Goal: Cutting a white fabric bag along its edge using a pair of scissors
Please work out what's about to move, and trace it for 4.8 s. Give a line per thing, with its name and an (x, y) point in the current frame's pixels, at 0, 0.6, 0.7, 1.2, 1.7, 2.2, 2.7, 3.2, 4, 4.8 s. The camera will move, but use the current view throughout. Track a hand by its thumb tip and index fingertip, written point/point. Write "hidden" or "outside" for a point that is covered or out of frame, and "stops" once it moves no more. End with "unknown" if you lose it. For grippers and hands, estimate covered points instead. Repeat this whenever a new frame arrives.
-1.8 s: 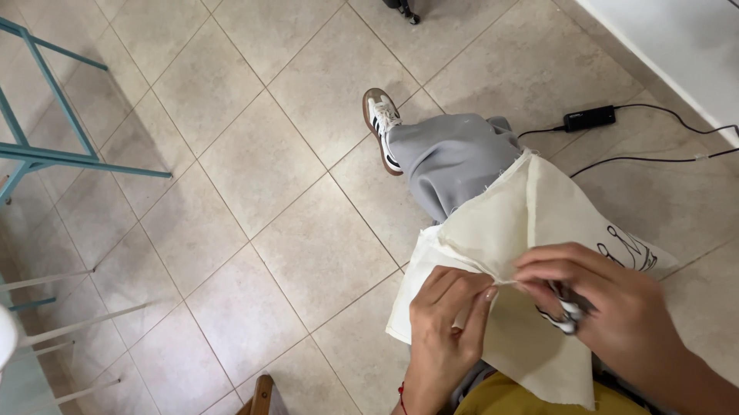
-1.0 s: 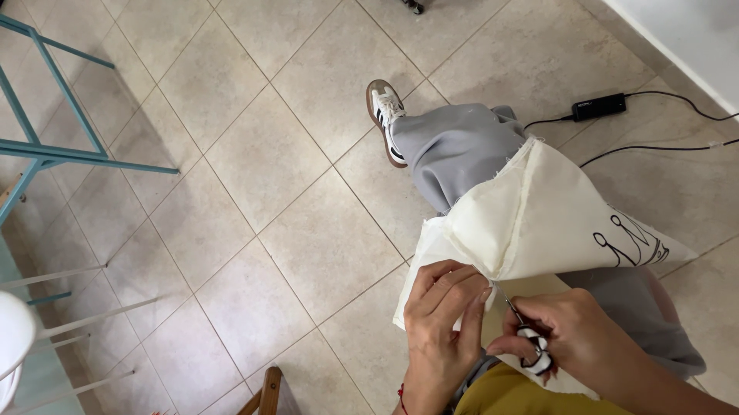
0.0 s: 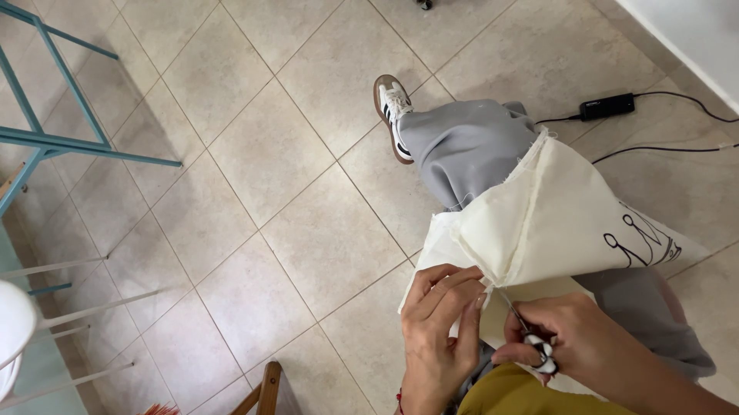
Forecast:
scissors with black-and-white handles: (532, 341) (569, 282) (572, 278) (575, 347) (552, 342) (546, 340) (543, 342) (537, 341) (575, 276) (561, 338)
white fabric bag with crown print: (561, 221) (566, 199) (569, 198) (583, 203) (582, 216) (581, 217) (575, 217) (570, 220) (580, 194) (591, 212)
plain white fabric panel: (439, 246) (435, 245) (435, 245) (458, 234) (457, 241) (453, 245) (450, 246) (446, 250) (453, 243) (468, 246)
left hand: (472, 292)/(484, 291) (484, 278)/(496, 278) (514, 284)/(505, 280) (515, 267)/(527, 268) (509, 284)/(518, 284) (506, 290)/(514, 293) (488, 293)/(501, 292) (487, 298)/(498, 299) (477, 289)/(489, 283) (523, 282)/(528, 287)
right hand: (493, 357)/(520, 357) (530, 260)/(525, 263) (530, 267)/(528, 271) (528, 358)/(553, 344) (509, 359)/(541, 368) (504, 357)/(538, 357) (503, 360)/(532, 370) (495, 356)/(531, 357) (538, 260)/(533, 264) (522, 355)/(544, 322)

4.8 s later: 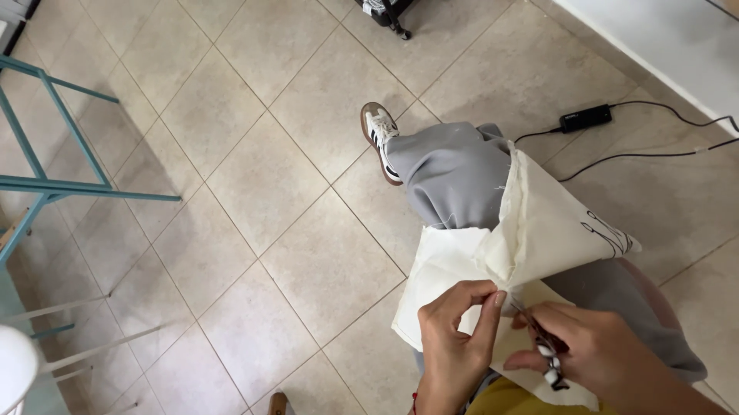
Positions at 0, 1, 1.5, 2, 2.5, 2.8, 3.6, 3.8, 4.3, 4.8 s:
scissors with black-and-white handles: (544, 347) (539, 336) (550, 310) (574, 303) (527, 346) (527, 345) (553, 363) (550, 324) (559, 300) (529, 351)
left hand: (497, 294)/(502, 299) (486, 306)/(493, 307) (471, 308)/(488, 306) (493, 295)/(498, 297) (485, 299)/(493, 303) (486, 300)/(494, 302) (475, 301)/(481, 308) (481, 303)/(488, 308) (497, 299)/(490, 300) (477, 296)/(487, 300)
right hand: (508, 366)/(527, 331) (505, 350)/(529, 339) (503, 306)/(505, 304) (539, 287)/(526, 291) (491, 367)/(515, 362) (489, 367)/(522, 374) (504, 362)/(528, 365) (509, 310)/(506, 295) (550, 298)/(521, 293) (494, 375)/(517, 380)

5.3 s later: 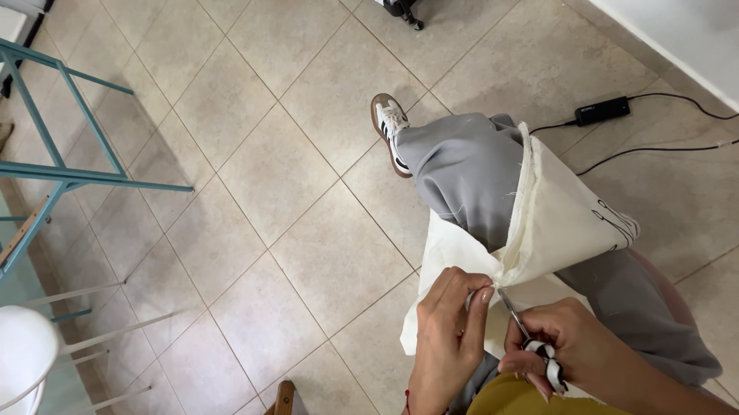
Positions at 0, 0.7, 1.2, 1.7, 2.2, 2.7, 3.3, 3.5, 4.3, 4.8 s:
scissors with black-and-white handles: (531, 341) (525, 335) (552, 292) (573, 295) (541, 345) (538, 346) (535, 346) (536, 344) (561, 307) (586, 311)
white fabric bag with crown print: (561, 214) (560, 212) (567, 206) (570, 204) (567, 217) (565, 220) (567, 220) (567, 219) (575, 214) (579, 215)
left hand: (484, 289)/(493, 293) (483, 293)/(490, 294) (478, 294)/(489, 295) (494, 296)/(501, 295) (497, 303)/(497, 301) (494, 305)/(498, 305) (493, 306)/(499, 306) (491, 309)/(497, 310) (497, 317)/(502, 320) (515, 324)/(520, 321)
right hand: (491, 360)/(519, 372) (487, 353)/(525, 363) (532, 278)/(521, 285) (559, 276)/(531, 287) (508, 385)/(536, 358) (505, 374)/(533, 359) (501, 369)/(533, 366) (500, 368)/(543, 363) (513, 317)/(532, 318) (531, 324)/(536, 327)

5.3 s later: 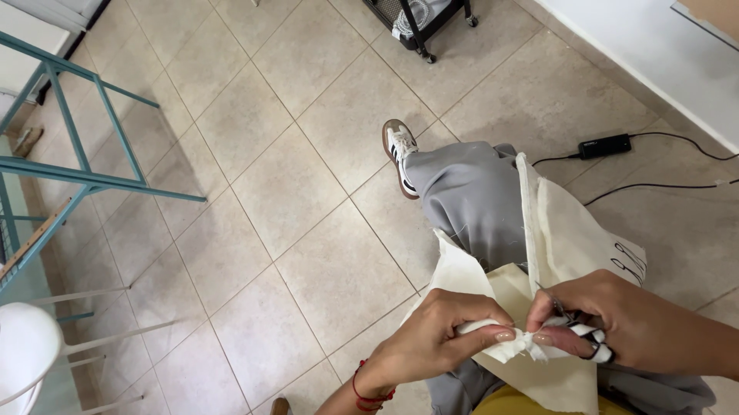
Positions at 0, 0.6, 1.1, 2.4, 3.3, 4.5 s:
scissors with black-and-white handles: (580, 330) (559, 395) (561, 407) (554, 398) hidden outside
white fabric bag with crown print: (573, 240) (572, 258) (576, 264) (570, 266) hidden (571, 322)
plain white fabric panel: (457, 272) (462, 281) (466, 289) (460, 292) (365, 283) (562, 262)
left hand: (512, 335)/(515, 337) (521, 352)/(521, 341) (528, 361)/(524, 350) (518, 365)/(522, 357) (304, 264)/(314, 260) (356, 210)/(361, 212)
right hand: (568, 336)/(540, 347) outside outside outside unknown

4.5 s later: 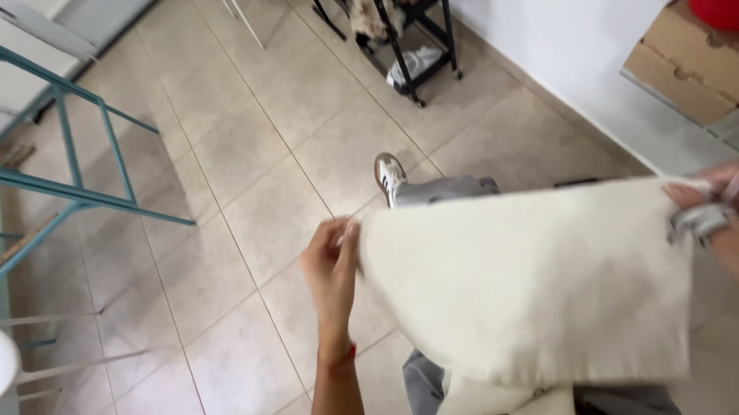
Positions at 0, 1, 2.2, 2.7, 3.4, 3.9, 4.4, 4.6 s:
scissors with black-and-white handles: (700, 219) outside hidden (497, 286) (513, 287) (504, 331) (506, 334) (514, 328)
plain white fabric panel: (537, 282) (533, 352) (553, 280) (491, 224) (482, 217) (491, 242) stops
left hand: (354, 226)/(358, 228) (386, 361)/(391, 367) (429, 327)/(431, 324) (441, 307)/(444, 313) (441, 301)/(448, 306) (447, 315)/(449, 318) (462, 320)/(459, 326) (452, 321)/(448, 329)
right hand: (659, 190)/(667, 201) (700, 363)/(682, 355) (612, 111)/(612, 97) (470, 296)/(441, 265) (485, 313)/(472, 241) (500, 372)/(514, 319) (499, 371)/(511, 332) (498, 372)/(523, 331)

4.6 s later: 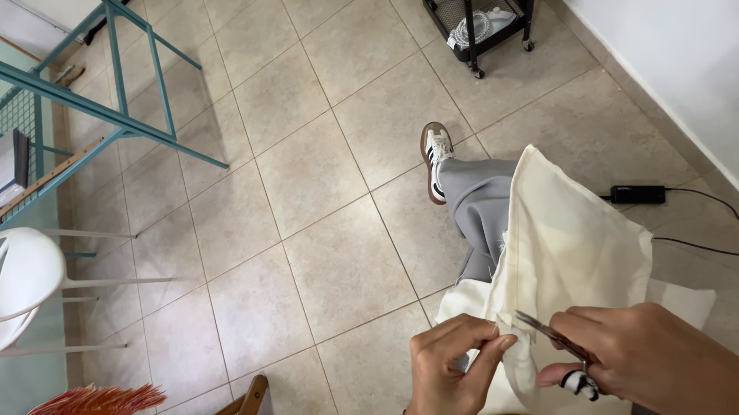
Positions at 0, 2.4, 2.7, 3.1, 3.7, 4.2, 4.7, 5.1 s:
scissors with black-and-white handles: (566, 346) outside outside (723, 363) outside outside stops
plain white fabric panel: (574, 259) (646, 231) (619, 288) (608, 287) (609, 284) (633, 288) stops
left hand: (510, 334)/(503, 342) (519, 336)/(503, 314) (528, 339)/(526, 336) (529, 327)/(534, 327) (543, 339)/(535, 342) (571, 356)/(574, 362) (575, 367)/(579, 370) (574, 370)/(578, 377)
right hand: (539, 389)/(575, 352) outside (721, 307)/outside (686, 354)/(709, 308) outside outside (557, 414)/outside (544, 413)/outside

